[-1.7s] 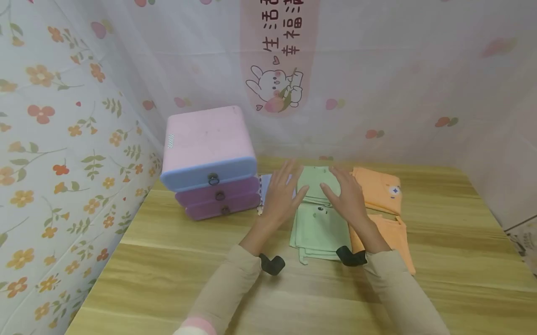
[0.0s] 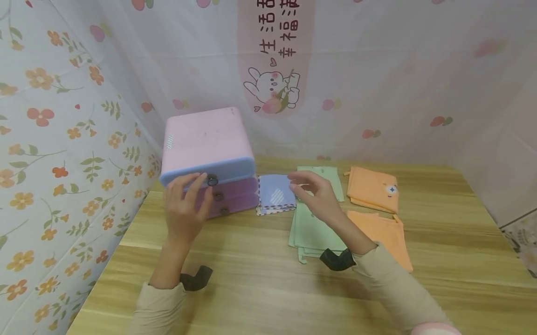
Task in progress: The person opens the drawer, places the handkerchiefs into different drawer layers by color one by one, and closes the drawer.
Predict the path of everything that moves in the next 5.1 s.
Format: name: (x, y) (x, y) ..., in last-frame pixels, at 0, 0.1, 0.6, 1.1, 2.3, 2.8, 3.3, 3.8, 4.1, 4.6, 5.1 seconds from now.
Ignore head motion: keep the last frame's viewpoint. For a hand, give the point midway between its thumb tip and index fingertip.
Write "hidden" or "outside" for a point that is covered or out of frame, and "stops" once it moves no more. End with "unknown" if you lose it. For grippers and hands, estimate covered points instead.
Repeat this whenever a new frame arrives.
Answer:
left hand: (210, 182) (205, 182) (189, 168) (181, 169) stops
right hand: (293, 181) (290, 180) (279, 173) (256, 173) (242, 180) (237, 188) (225, 188) (219, 184) (214, 185) (208, 184) (209, 184)

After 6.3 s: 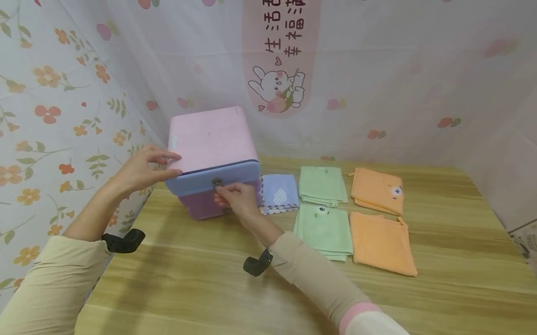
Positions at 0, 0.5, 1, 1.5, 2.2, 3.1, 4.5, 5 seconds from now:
blue plastic drawer: (214, 177) (213, 182) (215, 187) (216, 192) (217, 197) stops
right hand: (220, 190) (220, 200) (222, 209) (222, 218) (224, 233) (224, 239) (240, 237) (267, 231)

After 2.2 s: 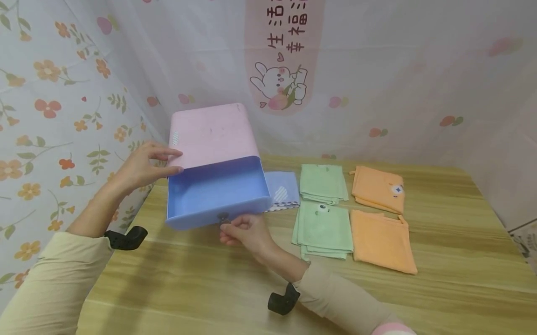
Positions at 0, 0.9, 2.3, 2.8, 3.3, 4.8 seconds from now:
right hand: (226, 230) (226, 236) (241, 234) (269, 228) (324, 199) (413, 220)

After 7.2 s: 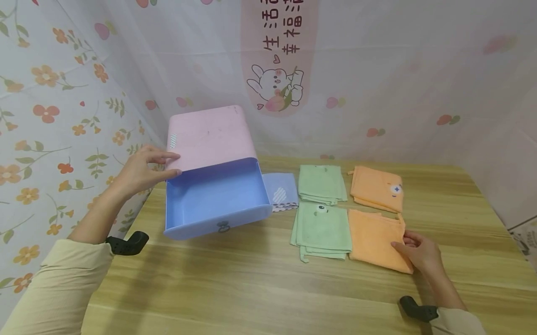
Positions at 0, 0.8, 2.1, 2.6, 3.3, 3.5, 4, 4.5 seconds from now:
right hand: (402, 240) (400, 242) (396, 243) (397, 238) (389, 239) (390, 239) (394, 239) (399, 239)

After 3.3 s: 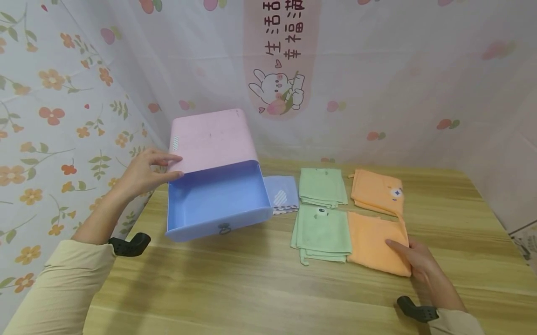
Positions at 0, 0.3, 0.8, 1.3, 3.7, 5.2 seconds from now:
folded orange handkerchief: (378, 243) (379, 243) (381, 245) (383, 245) (327, 189) (258, 174)
right hand: (390, 242) (390, 242) (395, 242) (400, 242) (338, 178) (267, 161)

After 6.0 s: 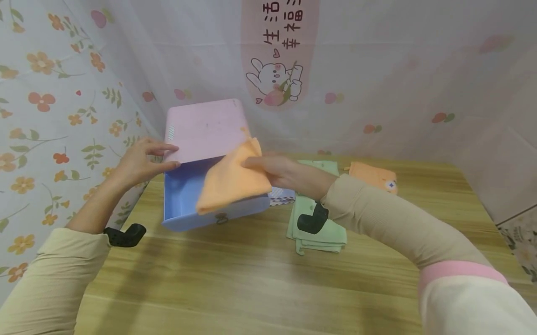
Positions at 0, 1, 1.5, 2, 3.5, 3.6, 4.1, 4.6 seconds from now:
folded orange handkerchief: (235, 178) (217, 183) stops
right hand: (244, 163) (223, 170) (224, 169) (234, 171) (271, 149) (279, 145) (330, 126) (368, 132)

